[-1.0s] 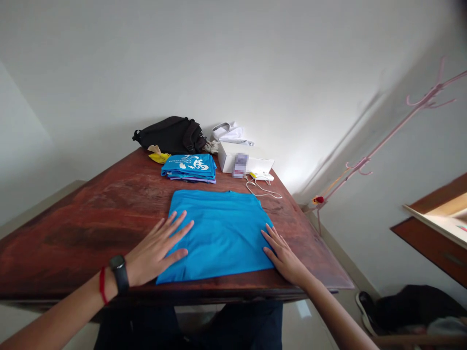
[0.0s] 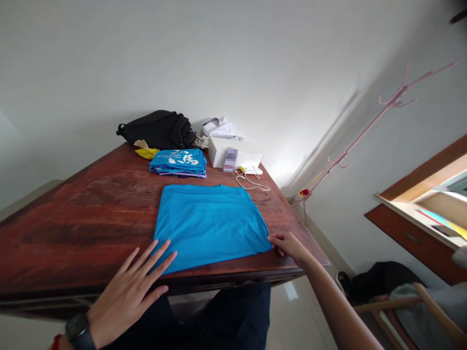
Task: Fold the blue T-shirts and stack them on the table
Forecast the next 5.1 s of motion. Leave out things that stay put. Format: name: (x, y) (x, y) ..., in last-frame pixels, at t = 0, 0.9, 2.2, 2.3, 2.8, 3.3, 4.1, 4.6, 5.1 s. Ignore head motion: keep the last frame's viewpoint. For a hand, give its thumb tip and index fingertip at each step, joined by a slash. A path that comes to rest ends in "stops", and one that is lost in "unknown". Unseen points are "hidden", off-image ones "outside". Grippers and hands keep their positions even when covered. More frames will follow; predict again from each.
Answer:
blue T-shirt with white print: (209, 225) (213, 226) (213, 232) (214, 232) (211, 232) (210, 235) (209, 210) stops
left hand: (168, 287)/(178, 256) (161, 282)/(175, 254) (139, 281)/(150, 266) (145, 284)/(157, 262) (153, 275)/(178, 255) (139, 274)/(157, 266) (174, 182)/(174, 186) (175, 195)/(174, 185) (175, 190)/(174, 183)
right hand: (266, 237)/(271, 246) (273, 246)/(271, 240) (274, 272)/(270, 255) (276, 271)/(270, 256) (279, 272)/(276, 265) (285, 271)/(285, 271) (254, 197)/(253, 196) (250, 205)/(255, 199) (256, 206)/(257, 203)

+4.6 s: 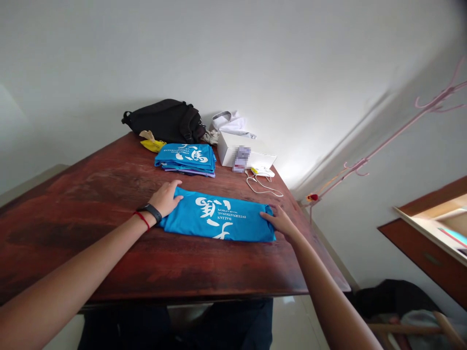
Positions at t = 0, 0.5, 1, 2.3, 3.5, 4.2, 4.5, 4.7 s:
blue T-shirt with white print: (217, 216) (216, 218) (219, 217) (219, 216) (183, 248) (208, 242) (201, 231) (202, 230)
left hand: (181, 195)/(180, 183) (181, 191)/(180, 182) (208, 214)/(208, 201) (166, 218)/(178, 216) (149, 222)/(153, 216) (143, 206)/(150, 197) (160, 206)/(160, 198) (169, 197)/(169, 187)
right hand: (262, 212)/(266, 205) (269, 214)/(270, 210) (237, 216)/(242, 205) (270, 233)/(263, 226) (236, 288)/(238, 263) (273, 226)/(270, 222) (248, 223)/(250, 218) (247, 222)/(249, 217)

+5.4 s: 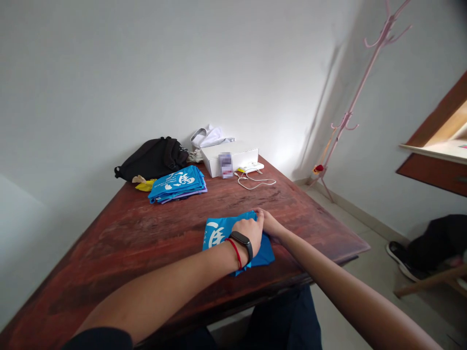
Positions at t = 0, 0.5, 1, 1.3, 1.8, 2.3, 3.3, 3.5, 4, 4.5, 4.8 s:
left hand: (260, 231)/(260, 213) (233, 222)/(234, 215) (219, 220)/(221, 220) (220, 221)/(221, 220) (218, 221)/(216, 217) (244, 245)/(239, 222) (247, 253)/(241, 228) (246, 246)/(238, 222) (230, 230)/(227, 216) (229, 230)/(225, 215) unknown
right hand: (251, 217)/(250, 216) (255, 225)/(256, 217) (251, 222)/(255, 222) (250, 217)/(255, 221) (251, 215)/(254, 216) (239, 227)/(234, 217) (229, 230)/(229, 215) (236, 223)/(237, 212) (243, 218)/(239, 213) (246, 215)/(241, 213) (246, 216)/(241, 213)

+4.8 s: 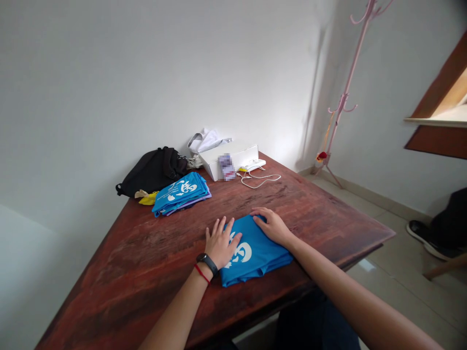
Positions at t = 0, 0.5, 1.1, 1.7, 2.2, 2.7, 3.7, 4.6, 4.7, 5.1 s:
blue T-shirt with white print: (252, 250) (252, 250) (252, 250) (252, 250) (252, 250) (252, 250) (243, 254) (252, 253) (254, 255) (259, 260)
right hand: (255, 217)/(250, 215) (255, 218)/(250, 216) (256, 219)/(250, 217) (255, 219)/(250, 217) (255, 219)/(250, 217) (255, 220)/(250, 218) (221, 245)/(212, 240) (242, 221)/(249, 219) (242, 224)/(252, 224) (247, 231)/(251, 236)

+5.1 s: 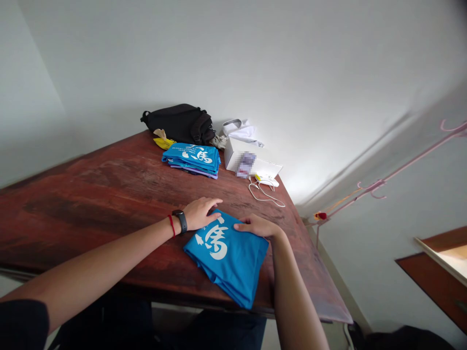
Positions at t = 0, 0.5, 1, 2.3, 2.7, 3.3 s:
blue T-shirt with white print: (228, 256) (232, 244) (245, 216) (200, 203) (200, 204) (215, 202)
left hand: (219, 214)/(224, 202) (220, 198)/(221, 197) (218, 189)/(220, 189) unknown
right hand: (234, 226)/(233, 233) (241, 218)/(233, 217) (257, 195)/(248, 198) (224, 202)/(218, 201) (217, 208)/(212, 207) (227, 206)/(229, 200)

